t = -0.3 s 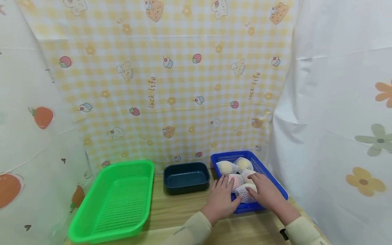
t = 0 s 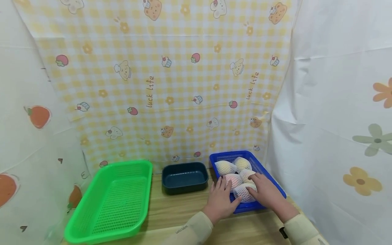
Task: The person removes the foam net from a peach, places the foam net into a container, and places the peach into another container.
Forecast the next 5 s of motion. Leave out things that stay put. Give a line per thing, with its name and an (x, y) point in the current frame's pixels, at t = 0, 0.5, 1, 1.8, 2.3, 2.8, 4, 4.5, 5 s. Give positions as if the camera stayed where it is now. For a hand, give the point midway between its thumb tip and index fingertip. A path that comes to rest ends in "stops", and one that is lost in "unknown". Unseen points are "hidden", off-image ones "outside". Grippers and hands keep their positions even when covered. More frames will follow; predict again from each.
pink and yellow peach: (246, 193) (246, 193) (244, 193) (244, 193) (246, 187) (245, 183) (221, 189) (202, 195) (192, 196)
white foam net: (245, 193) (245, 193) (243, 193) (242, 193) (244, 187) (243, 183) (219, 190) (201, 195) (190, 196)
right hand: (246, 185) (244, 186) (241, 194) (241, 195) (244, 190) (242, 185) (218, 191) (199, 197) (189, 199)

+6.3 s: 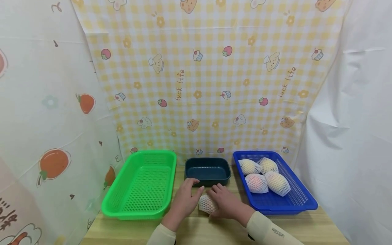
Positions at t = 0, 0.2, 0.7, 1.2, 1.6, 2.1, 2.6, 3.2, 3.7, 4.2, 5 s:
pink and yellow peach: (210, 203) (210, 203) (212, 203) (214, 203) (213, 203) (213, 202) (212, 203) (215, 194) (218, 190) (218, 191) (216, 193)
white foam net: (208, 203) (208, 203) (211, 203) (214, 203) (212, 203) (212, 202) (212, 203) (214, 194) stops
left hand: (200, 185) (200, 186) (200, 186) (200, 186) (200, 187) (200, 187) (200, 188) (198, 190) (201, 194) (204, 194) (208, 194)
right hand: (205, 207) (206, 205) (208, 197) (216, 187) (214, 196) (211, 199) (210, 201) (212, 194) (215, 190) (215, 191) (211, 194)

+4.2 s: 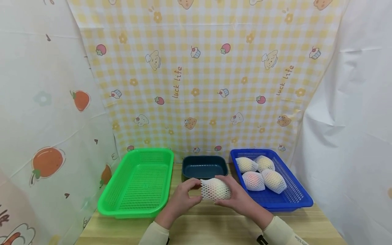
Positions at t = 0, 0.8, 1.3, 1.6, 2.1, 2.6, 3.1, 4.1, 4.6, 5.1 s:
pink and yellow peach: (216, 190) (214, 191) (212, 190) (211, 189) (210, 189) (206, 188) (206, 187) (201, 187) (196, 182) (191, 180)
white foam net: (214, 190) (212, 190) (210, 188) (209, 188) (209, 188) (211, 187) (211, 187) (211, 187) (212, 184) (211, 174)
left hand: (201, 193) (206, 192) (207, 189) (205, 189) (205, 189) (204, 189) (204, 188) (200, 186) (196, 182) (190, 179)
right hand: (212, 190) (209, 192) (206, 191) (205, 191) (206, 191) (210, 190) (213, 191) (215, 191) (216, 189) (215, 175)

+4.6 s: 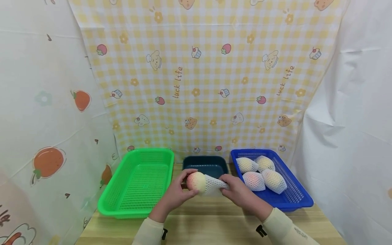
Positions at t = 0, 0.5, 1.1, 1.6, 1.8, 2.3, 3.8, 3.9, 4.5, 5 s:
pink and yellow peach: (197, 182) (191, 180) (189, 180) (188, 179) (188, 180) (187, 180) (188, 179) (188, 179) (193, 180) (195, 180)
white foam net: (213, 184) (211, 175) (208, 162) (206, 156) (205, 156) (205, 161) (208, 171) (207, 172) (213, 171) (213, 171)
left hand: (196, 182) (191, 179) (189, 179) (188, 178) (187, 179) (187, 178) (187, 178) (188, 178) (193, 178) (195, 179)
right hand: (217, 189) (216, 175) (212, 162) (210, 157) (209, 156) (208, 159) (208, 173) (208, 172) (208, 166) (208, 174)

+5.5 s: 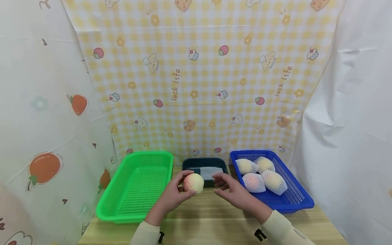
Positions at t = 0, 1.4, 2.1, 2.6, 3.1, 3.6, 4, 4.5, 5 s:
pink and yellow peach: (194, 184) (181, 183) (163, 172) (149, 164) (140, 159) (140, 158) (139, 164) stops
left hand: (193, 183) (181, 183) (163, 171) (148, 165) (137, 158) (138, 158) (136, 163) stops
right hand: (210, 184) (212, 191) (212, 195) (213, 198) (212, 200) (214, 202) (216, 202) stops

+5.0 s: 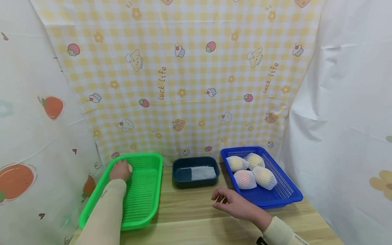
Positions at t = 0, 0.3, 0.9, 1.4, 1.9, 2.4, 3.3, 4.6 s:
left hand: (124, 167) (123, 167) (133, 157) (165, 172) (194, 203) (200, 204) (235, 195) (245, 190)
right hand: (210, 203) (209, 204) (209, 204) (211, 205) (212, 205) (214, 205) (243, 187) (261, 174)

